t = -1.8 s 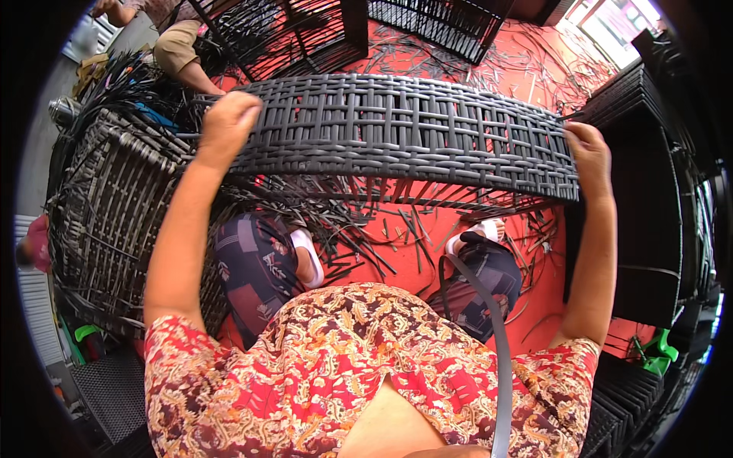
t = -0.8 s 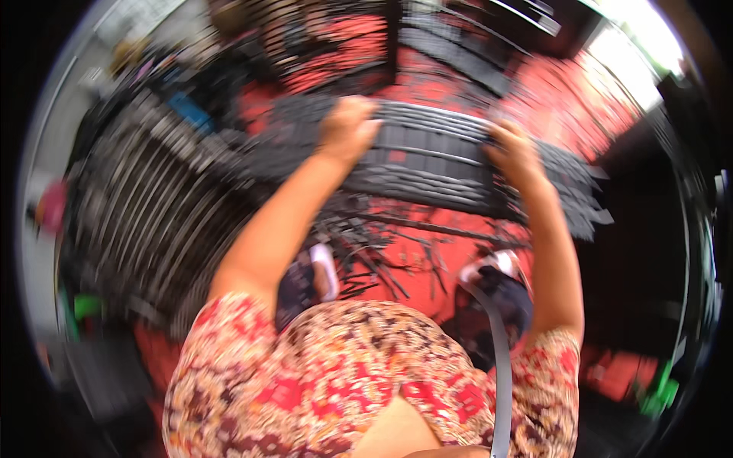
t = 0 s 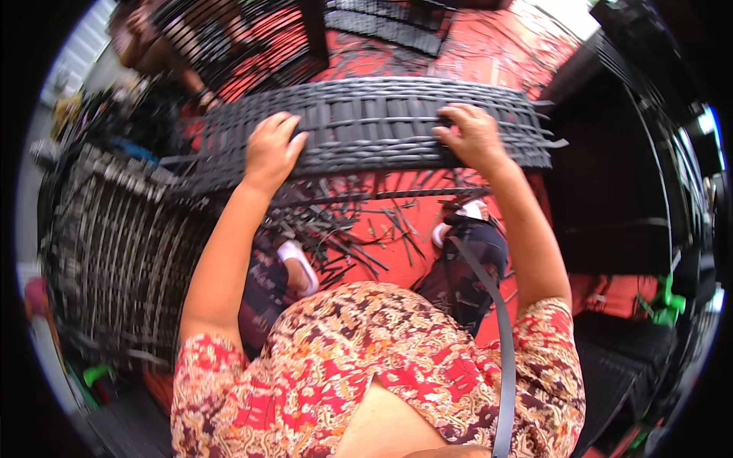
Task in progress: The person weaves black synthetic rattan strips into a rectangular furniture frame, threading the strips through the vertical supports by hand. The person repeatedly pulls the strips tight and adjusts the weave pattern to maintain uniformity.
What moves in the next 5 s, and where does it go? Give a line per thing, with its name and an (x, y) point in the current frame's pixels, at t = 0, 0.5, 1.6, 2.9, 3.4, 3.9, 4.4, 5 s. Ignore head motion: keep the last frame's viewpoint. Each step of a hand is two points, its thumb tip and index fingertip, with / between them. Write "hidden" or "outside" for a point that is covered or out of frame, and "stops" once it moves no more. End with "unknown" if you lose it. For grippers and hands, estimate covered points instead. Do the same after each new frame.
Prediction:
black woven rattan furniture frame: (369, 132) (393, 135) (359, 141) (349, 131) (358, 137) (327, 132) (337, 120) (345, 114)
long dark rattan strip: (505, 332) (505, 332) (505, 332) (505, 332) (498, 410) (385, 102) (412, 95) (431, 70)
left hand: (303, 136)/(297, 119) (316, 168)/(302, 143) (285, 152)/(272, 133) (279, 175)/(262, 145) (320, 160)/(309, 126) (350, 157)/(337, 131) (265, 179)/(252, 156) (230, 270)/(230, 264)
right hand: (438, 130)/(443, 112) (440, 159)/(450, 133) (514, 116)/(519, 96) (380, 175)/(374, 134) (448, 414)/(402, 415) (364, 120)/(367, 118) (380, 110)/(384, 107) (397, 96)/(400, 98)

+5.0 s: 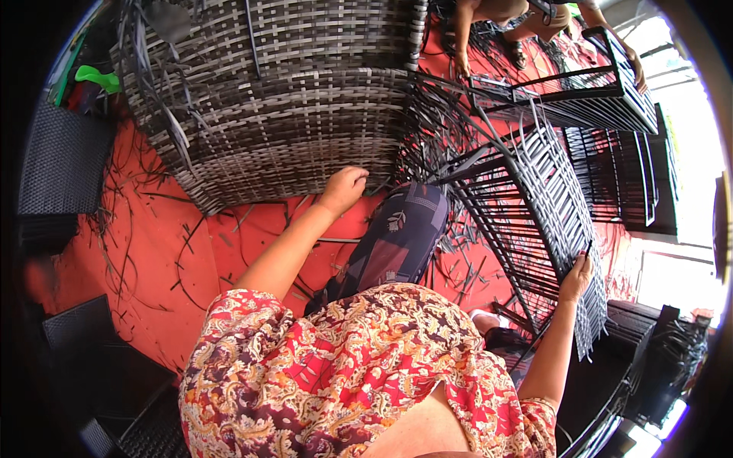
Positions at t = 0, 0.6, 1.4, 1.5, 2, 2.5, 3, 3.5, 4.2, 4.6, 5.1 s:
black woven rattan furniture frame: (550, 218) (553, 221) (551, 200) (549, 201) (568, 205) (581, 212) (565, 201) (568, 217) stops
bunch of black rattan strips: hidden hidden (182, 265) (182, 265) (182, 265) (295, 235) (329, 171) (609, 270) (617, 276) (617, 268) (617, 275)
left hand: (364, 178)/(366, 173) (357, 196)/(363, 200) (303, 286)/(302, 284) (300, 286)/(299, 285) (298, 253)/(297, 247) (303, 242)/(304, 238) (331, 205)/(342, 206) (560, 243)/(565, 230) (574, 261)/(566, 271) (579, 252)/(569, 263) (572, 255)/(572, 253)
right hand: (582, 257)/(579, 256) (594, 251)/(592, 247) (588, 239)/(589, 233) (585, 241)/(586, 235) (606, 251)/(606, 247) (613, 266)/(612, 262) (611, 255)/(606, 249) (601, 241)/(599, 224) (614, 247)/(611, 232) (622, 254)/(618, 232) (617, 243)/(605, 237)

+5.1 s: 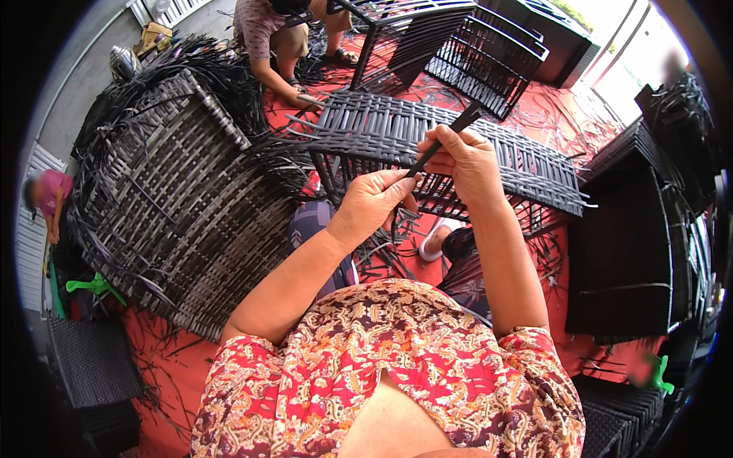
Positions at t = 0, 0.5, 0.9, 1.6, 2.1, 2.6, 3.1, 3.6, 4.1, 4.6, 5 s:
bunch of black rattan strips: (421, 163) (326, 192) (412, 164) (328, 149) (284, 143) (281, 179) (368, 116) (502, 79) (278, 184) (322, 129) (395, 143)
left hand: (412, 183)/(421, 179) (404, 185)/(405, 193) (404, 191)/(412, 200) (161, 153)/(175, 155) (110, 236)/(124, 239) (192, 326)/(195, 328) (280, 335)/(280, 335) (317, 332)/(322, 337) (297, 338)/(302, 342) (286, 131)/(300, 115) (383, 146)/(384, 151)
right hand: (443, 129)/(433, 137) (448, 133)/(431, 135) (426, 129)/(422, 138) (428, 178)/(424, 174) (424, 242)/(422, 241) (467, 204)/(462, 205) (559, 117)/(546, 117) (610, 45)/(595, 41) (538, 2)/outside (341, 90)/(337, 105) (409, 130)/(393, 135)

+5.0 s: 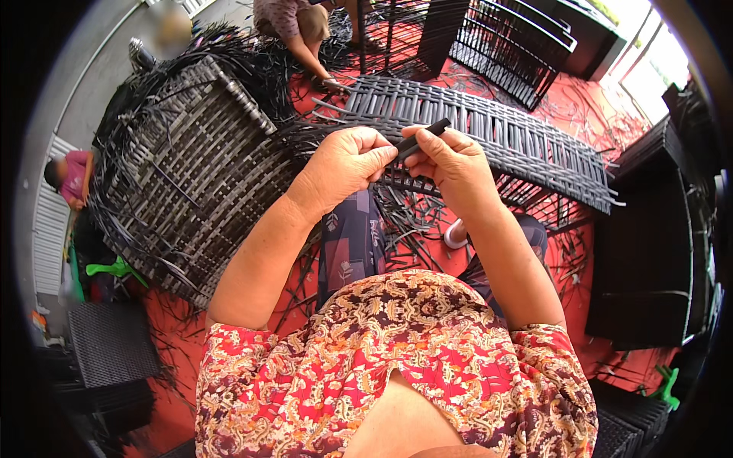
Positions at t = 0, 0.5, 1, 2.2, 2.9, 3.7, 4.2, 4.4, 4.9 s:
black woven rattan furniture frame: (470, 137) (470, 137) (470, 137) (470, 137) (470, 137) (470, 137) (478, 150) stops
bunch of black rattan strips: (410, 144) (448, 180) (457, 192) (560, 277) (709, 293) (581, 328) (641, 213) (632, 203) (625, 205)
left hand: (397, 149)/(399, 153) (451, 173)/(449, 185) (448, 206)/(447, 217) (448, 194)/(436, 198) (610, 305)/(617, 285) (584, 245)/(585, 237) (594, 184)/(598, 180) (593, 187)/(597, 180) (593, 194)/(592, 188)
right hand: (422, 132)/(408, 137) (473, 161)/(458, 154) (476, 179)/(459, 174) (653, 389)/(656, 384) unknown

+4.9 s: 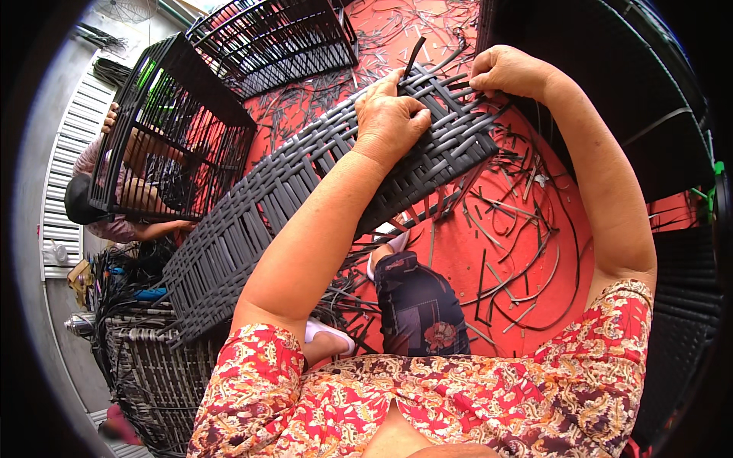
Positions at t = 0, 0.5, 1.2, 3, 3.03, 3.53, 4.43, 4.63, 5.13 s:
bunch of black rattan strips: (467, 85) (469, 91) (458, 93) (443, 91) (442, 91) (444, 92) (439, 100) (439, 103) (435, 110)
left hand: (425, 115)/(421, 108) (426, 119)/(424, 110) (421, 116)/(416, 106) (423, 100)/(414, 103) (423, 100)/(414, 103) (422, 104)/(413, 108) (416, 106)/(420, 104) (426, 114)/(431, 108) (427, 118)/(424, 115)
right hand: (474, 84)/(479, 90) (477, 89)/(483, 96) (469, 93)/(473, 99) (454, 96)/(458, 101) (454, 97)/(458, 101) (452, 98)/(458, 103) (448, 103)/(452, 107) (447, 105)/(450, 108) (441, 110)/(446, 111)

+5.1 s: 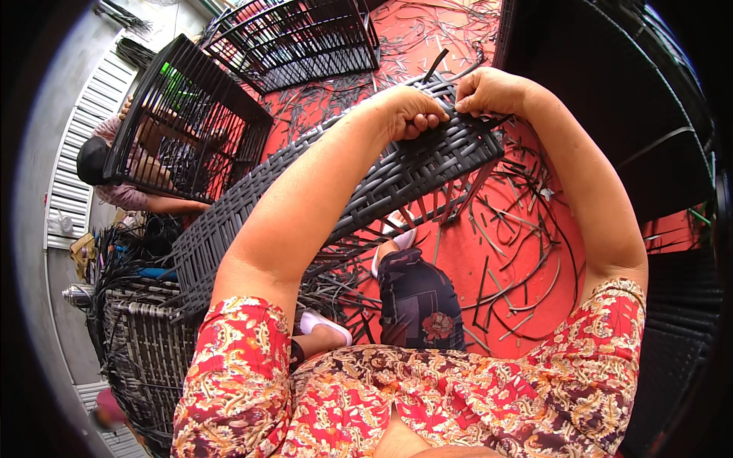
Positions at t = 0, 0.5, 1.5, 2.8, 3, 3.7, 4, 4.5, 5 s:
bunch of black rattan strips: (452, 110) (438, 99) (427, 110) (422, 118) (423, 117) (432, 120) (434, 118) (435, 116) (406, 118)
left hand: (444, 117)/(441, 114) (429, 102)/(426, 103) (420, 116)/(392, 107) (416, 126)/(413, 111) (417, 126)/(413, 111) (429, 131)/(423, 116) (430, 130)/(423, 116) (427, 119)/(425, 109) (398, 124)/(398, 117)
right hand: (458, 110)/(462, 111) (450, 98)/(444, 91) (430, 102)/(436, 111) (426, 118)/(433, 125) (427, 116)/(435, 124) (433, 114)/(440, 121) (435, 111)/(444, 121) (439, 110)/(443, 113) (414, 115)/(411, 110)

